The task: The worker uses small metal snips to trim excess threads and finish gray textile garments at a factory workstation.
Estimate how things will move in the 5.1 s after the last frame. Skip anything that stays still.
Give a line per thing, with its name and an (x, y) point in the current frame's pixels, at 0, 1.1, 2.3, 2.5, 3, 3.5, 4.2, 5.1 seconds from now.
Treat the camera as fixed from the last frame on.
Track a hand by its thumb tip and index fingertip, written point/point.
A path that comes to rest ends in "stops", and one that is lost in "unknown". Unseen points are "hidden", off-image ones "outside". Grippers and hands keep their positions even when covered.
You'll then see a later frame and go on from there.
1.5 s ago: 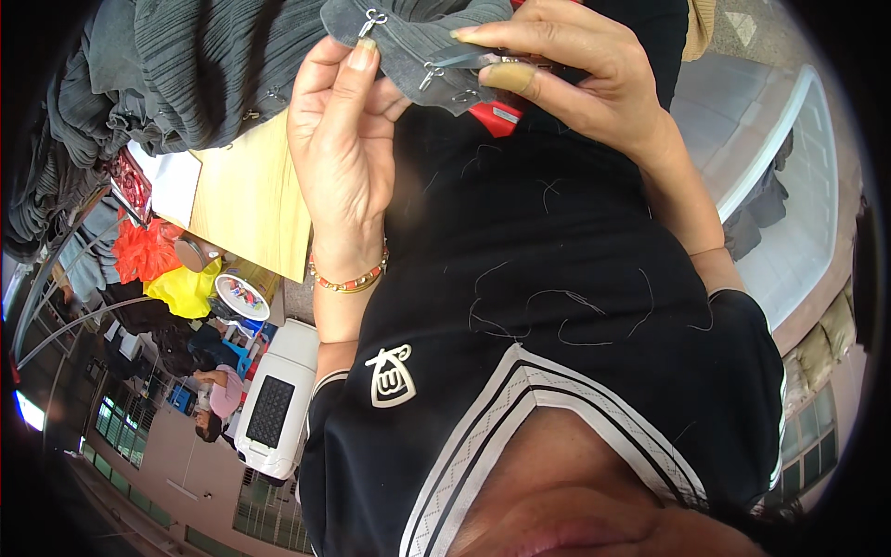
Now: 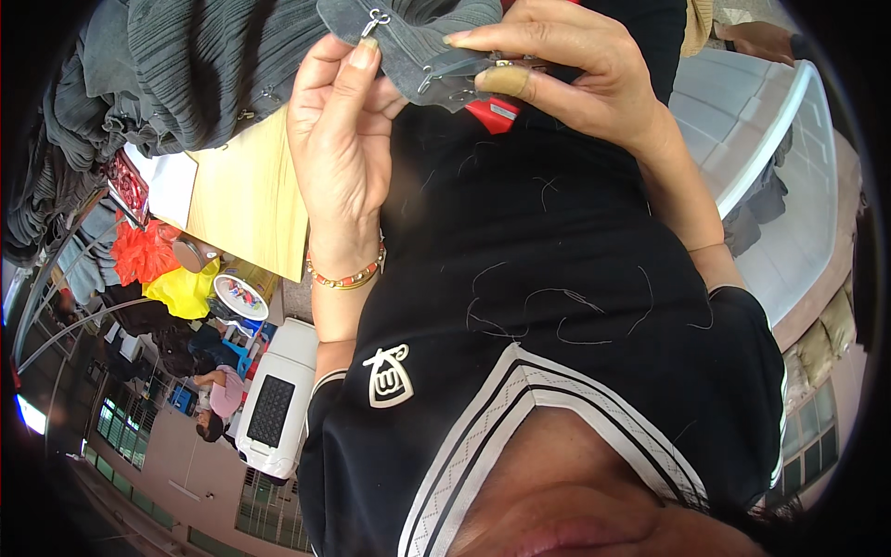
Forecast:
gray ribbed garment: (397, 42) (398, 40) (408, 20) (420, 14) (437, 8) outside outside outside
small metal thread snips: (501, 60) (459, 19) (563, 36) (529, 48) (587, 42) (634, 7) (612, 19) outside
left hand: (340, 62)/(351, 29) (343, 52)/(365, 24) (374, 53)/(341, 20) (383, 42)/(321, 1) (418, 36)/outside (441, 15)/outside outside outside
right hand: (489, 84)/(458, 27) (419, 67)/(421, 59) (496, 69)/(504, 36) (473, 98)/(480, 61) (507, 63)/(508, 46) (536, 12)/(537, 0) (559, 19)/outside (517, 6)/outside

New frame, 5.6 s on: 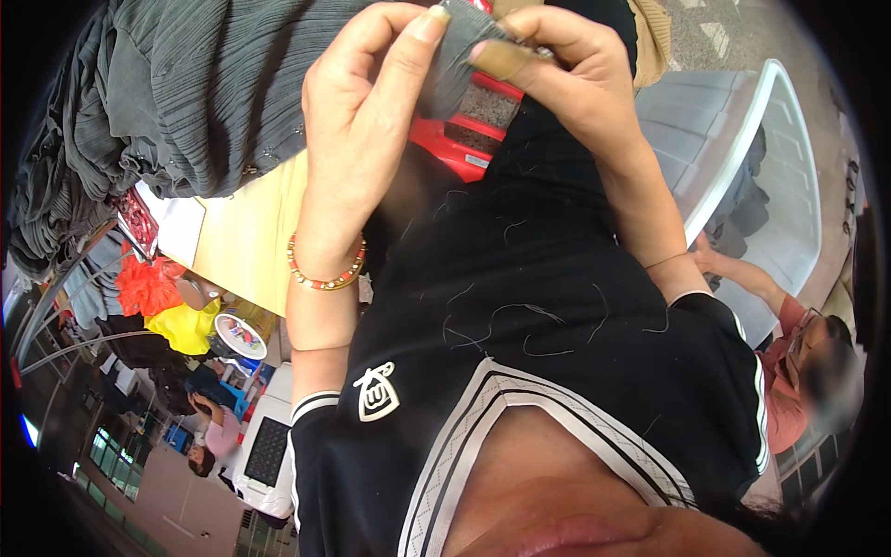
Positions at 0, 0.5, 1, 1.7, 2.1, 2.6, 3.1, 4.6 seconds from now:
gray ribbed garment: (448, 58) (457, 48) (426, 33) (448, 44) (443, 29) (433, 44) (409, 69) hidden
small metal thread snips: (536, 49) (577, 16) (530, 52) (522, 43) outside outside (504, 6) (455, 60)
left hand: (403, 23)/(424, 25) (408, 56)/(430, 48) (377, 36)/(406, 27) (416, 36)/(432, 20) (385, 13)/(416, 11) (395, 68)/(418, 60) (380, 66)/(401, 48) unknown
right hand: (474, 82)/(470, 62) (527, 37)/(525, 13) (497, 73)/(518, 4) (474, 63)/(479, 6) (497, 1)/(510, 2) outside/(509, 2) (461, 36)/(458, 30) (446, 91)/(427, 41)

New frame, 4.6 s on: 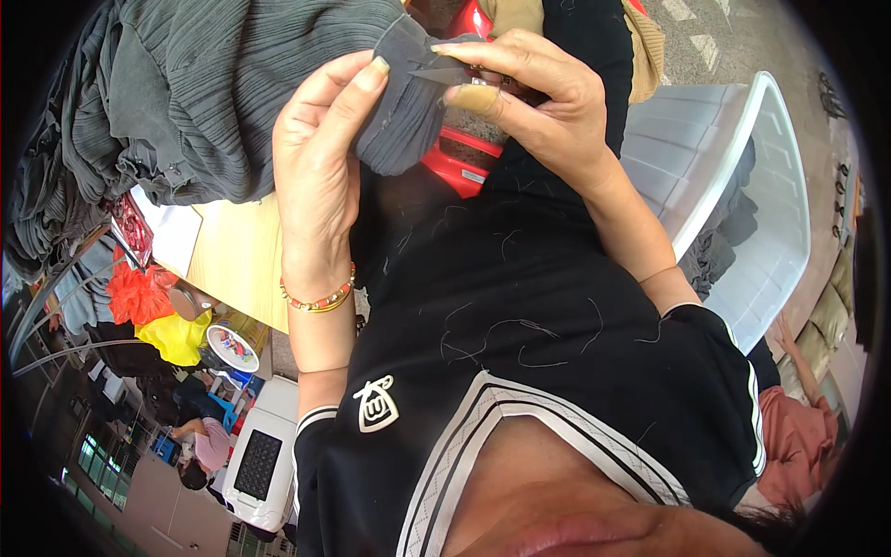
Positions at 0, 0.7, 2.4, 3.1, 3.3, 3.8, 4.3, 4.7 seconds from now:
gray ribbed garment: hidden (413, 79) (434, 73) (391, 87) (406, 82) (404, 93) (418, 88) (426, 63)
small metal thread snips: (466, 77) (472, 85) outside (470, 89) (465, 95) (461, 89) (497, 62) (510, 2)
right hand: (455, 107)/(441, 56) (473, 106)/(455, 66) (520, 2)/outside (464, 109)/(443, 57) (459, 114)/(434, 67) (460, 117)/(434, 68) (458, 90)/(443, 46) (471, 36)/(456, 23)

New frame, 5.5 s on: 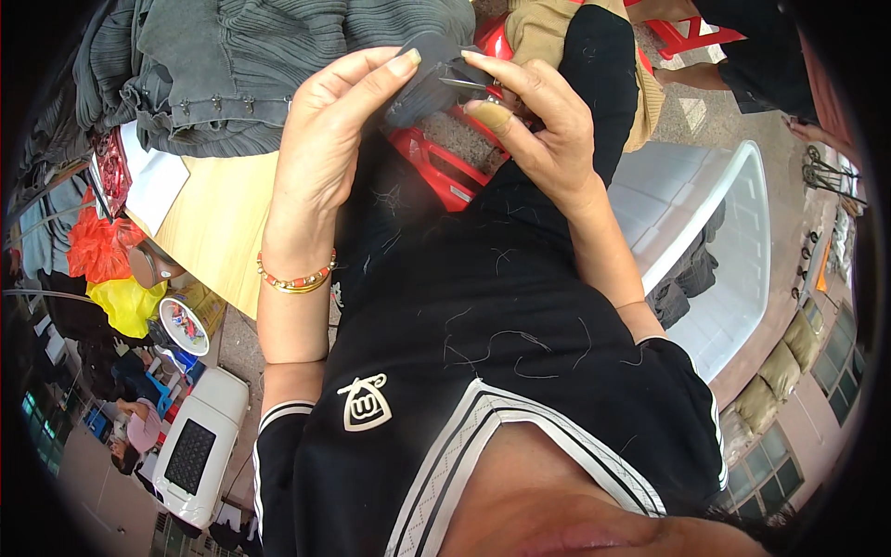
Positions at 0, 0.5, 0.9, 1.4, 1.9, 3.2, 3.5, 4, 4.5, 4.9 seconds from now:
left hand: (402, 62)/(420, 53) (402, 63)/(419, 52) (409, 63)/(425, 52) (413, 62)/(423, 45) (413, 63)/(424, 43) (407, 58)/(412, 21) stops
right hand: (468, 114)/(468, 57) (466, 109)/(466, 53) (472, 107)/(471, 58) (476, 106)/(480, 56) (475, 100)/(475, 58) (467, 129)/(466, 81) (468, 127)/(469, 82) (476, 125)/(475, 80) unknown

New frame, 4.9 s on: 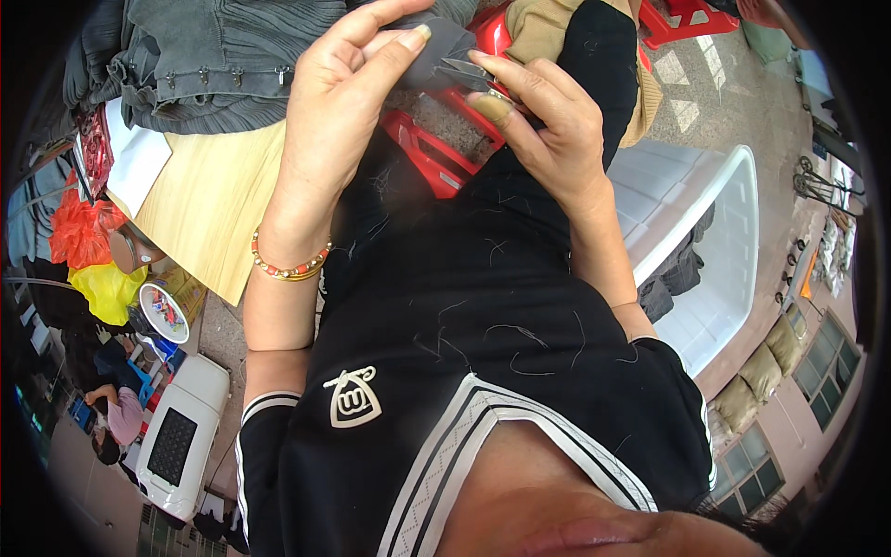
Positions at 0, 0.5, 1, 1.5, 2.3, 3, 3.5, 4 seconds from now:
small metal thread snips: (484, 81) (477, 82) (485, 88) (485, 85) (482, 84) (483, 82) (492, 45) (515, 46)
right hand: (473, 106)/(476, 60) (470, 106)/(473, 63) (478, 112)/(479, 67) (473, 112)/(474, 68) (475, 107)/(474, 59) (475, 107)/(476, 64) (471, 66)/(466, 38) (491, 62)/(484, 50)

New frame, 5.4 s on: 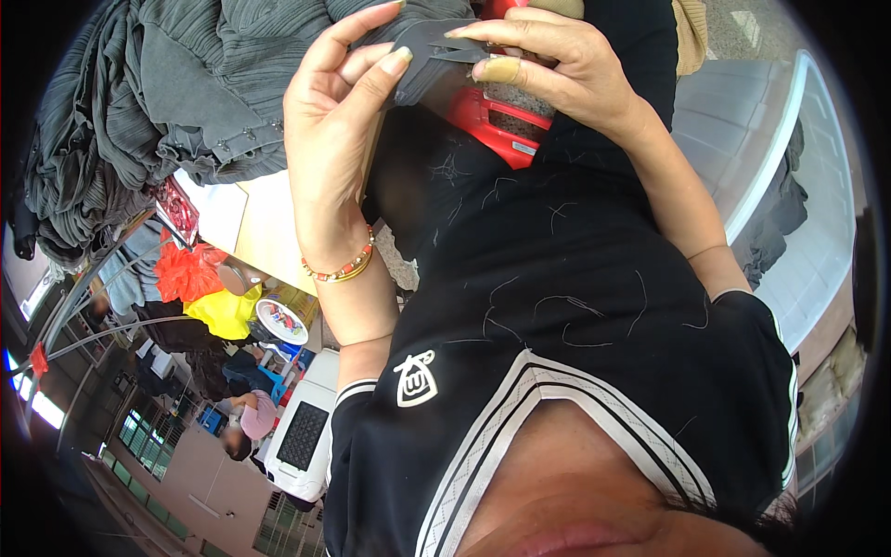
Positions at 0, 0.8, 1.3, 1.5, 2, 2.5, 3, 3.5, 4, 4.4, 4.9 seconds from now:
gray ribbed garment: (420, 58) (405, 60) (399, 58) (399, 58) (394, 62) (408, 46) (406, 47) (413, 38) (388, 27) (334, 38) (326, 69)
small metal thread snips: (480, 53) (485, 50) (469, 54) (468, 54) (471, 55) (475, 55) (468, 51) outside outside outside (387, 12)
left hand: (395, 59)/(382, 10) (374, 36)/outside (377, 34)/outside (376, 36)/outside (379, 35)/outside (382, 32)/outside (389, 31)/outside (357, 14)/outside (351, 56)/(366, 40) (290, 82)/(321, 46) (291, 57)/(317, 37)

